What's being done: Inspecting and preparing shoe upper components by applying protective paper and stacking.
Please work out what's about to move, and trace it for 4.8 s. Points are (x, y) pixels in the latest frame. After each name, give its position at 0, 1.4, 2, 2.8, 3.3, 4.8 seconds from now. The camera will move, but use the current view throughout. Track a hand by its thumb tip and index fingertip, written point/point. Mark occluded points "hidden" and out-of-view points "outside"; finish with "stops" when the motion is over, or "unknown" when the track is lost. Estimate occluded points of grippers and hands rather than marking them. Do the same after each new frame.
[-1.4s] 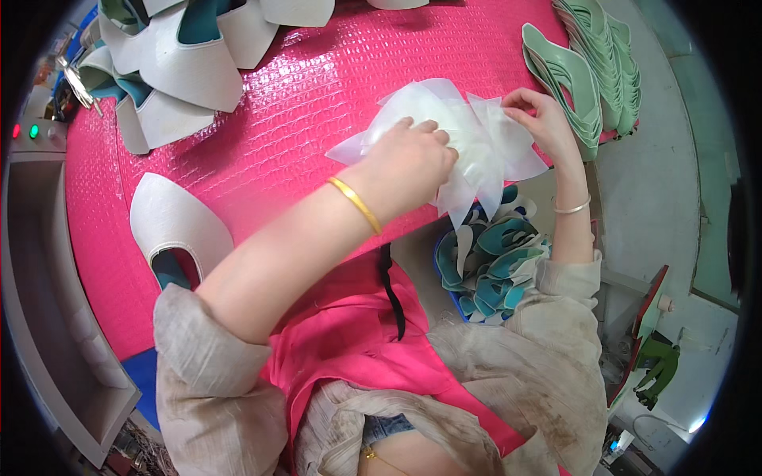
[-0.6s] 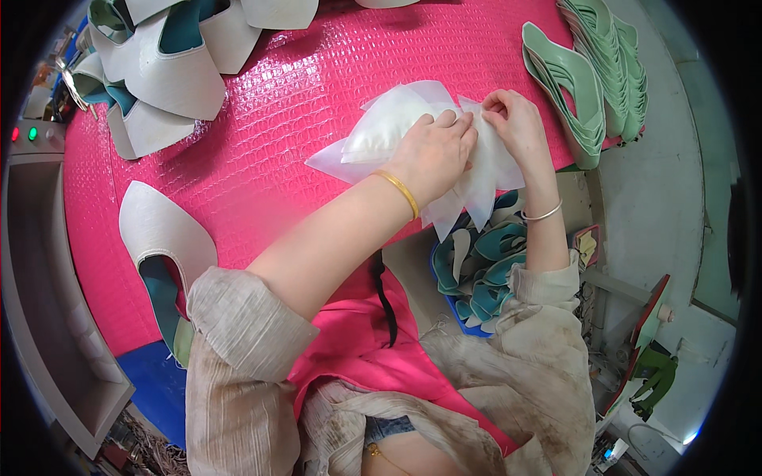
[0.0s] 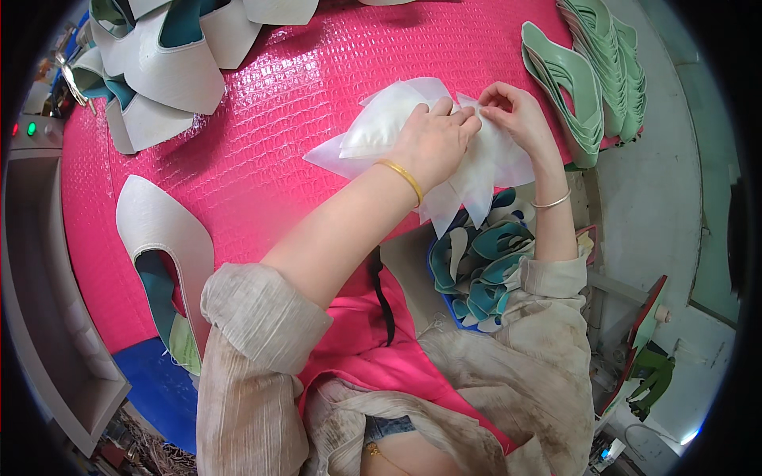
white shoe upper with teal lining: (167, 259) (167, 259) (167, 259) (167, 259) (167, 259) (181, 331)
translucent triangular toe sheet: hidden (508, 147) (512, 152) (609, 265) (351, 244) (176, 271)
left hand: (459, 148)/(467, 123) (459, 147)/(467, 124) (463, 147)/(470, 120) (519, 167)/(492, 104) (332, 285)/(342, 227) (160, 288)/(170, 289)
right hand: (484, 111)/(485, 105) (490, 108)/(487, 101) (504, 125)/(503, 113) (626, 227)/(624, 222) (428, 173)/(405, 152) (171, 248)/(185, 257)

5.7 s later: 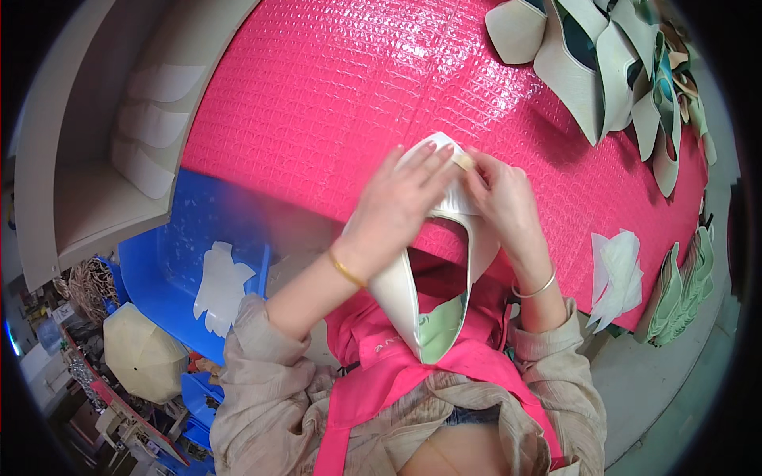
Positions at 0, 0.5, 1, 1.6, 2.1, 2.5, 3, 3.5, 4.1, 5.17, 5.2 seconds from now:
white shoe upper with teal lining: (426, 252) (426, 250) (412, 120) (402, 116) (402, 116) (402, 116) (445, 99) (523, 71) (524, 68) (543, 105) (538, 106)
translucent triangular toe sheet: (441, 176) (434, 173) (424, 43) (424, 43) hidden hidden hidden hidden hidden hidden hidden
white curved heel sheet: (164, 82) (164, 82) (164, 82) (164, 80) (198, 2) (425, 87) (559, 239) (644, 195) (635, 124) (635, 96) (634, 95)
left hand: (426, 186)/(438, 155) (380, 204)/(396, 152) (195, 84)/(190, 68) (198, 76)/(196, 69) outside (425, 286)/(477, 258) (406, 224)/(401, 206) (584, 134)/(564, 128) (535, 17)/(601, 115) unknown
right hand: (466, 174)/(484, 182) (486, 257)/(477, 212) (479, 86)/(480, 51) (502, 110)/(501, 102) outside/(278, 46) outside/(346, 26) (566, 229)/(555, 209) (638, 189)/(639, 142) (661, 134)/(656, 74) (634, 149)/(615, 114) (642, 157)/(618, 121)

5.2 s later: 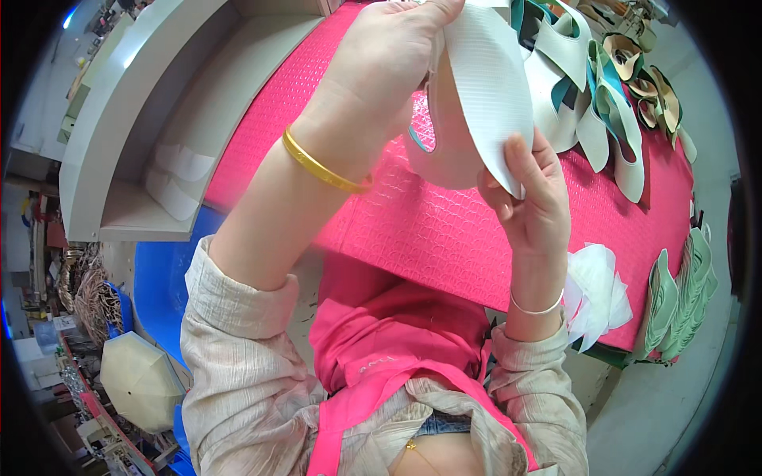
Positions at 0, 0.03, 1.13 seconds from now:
white shoe upper with teal lining: (443, 131) (440, 133) (429, 103)
white curved heel sheet: (491, 93) (487, 93) (465, 129)
left hand: outside/(482, 19) outside/(478, 20) (449, 181)/(458, 160)
right hand: (498, 132)/(488, 115) (503, 133)/(487, 118) (505, 143)/(506, 126)

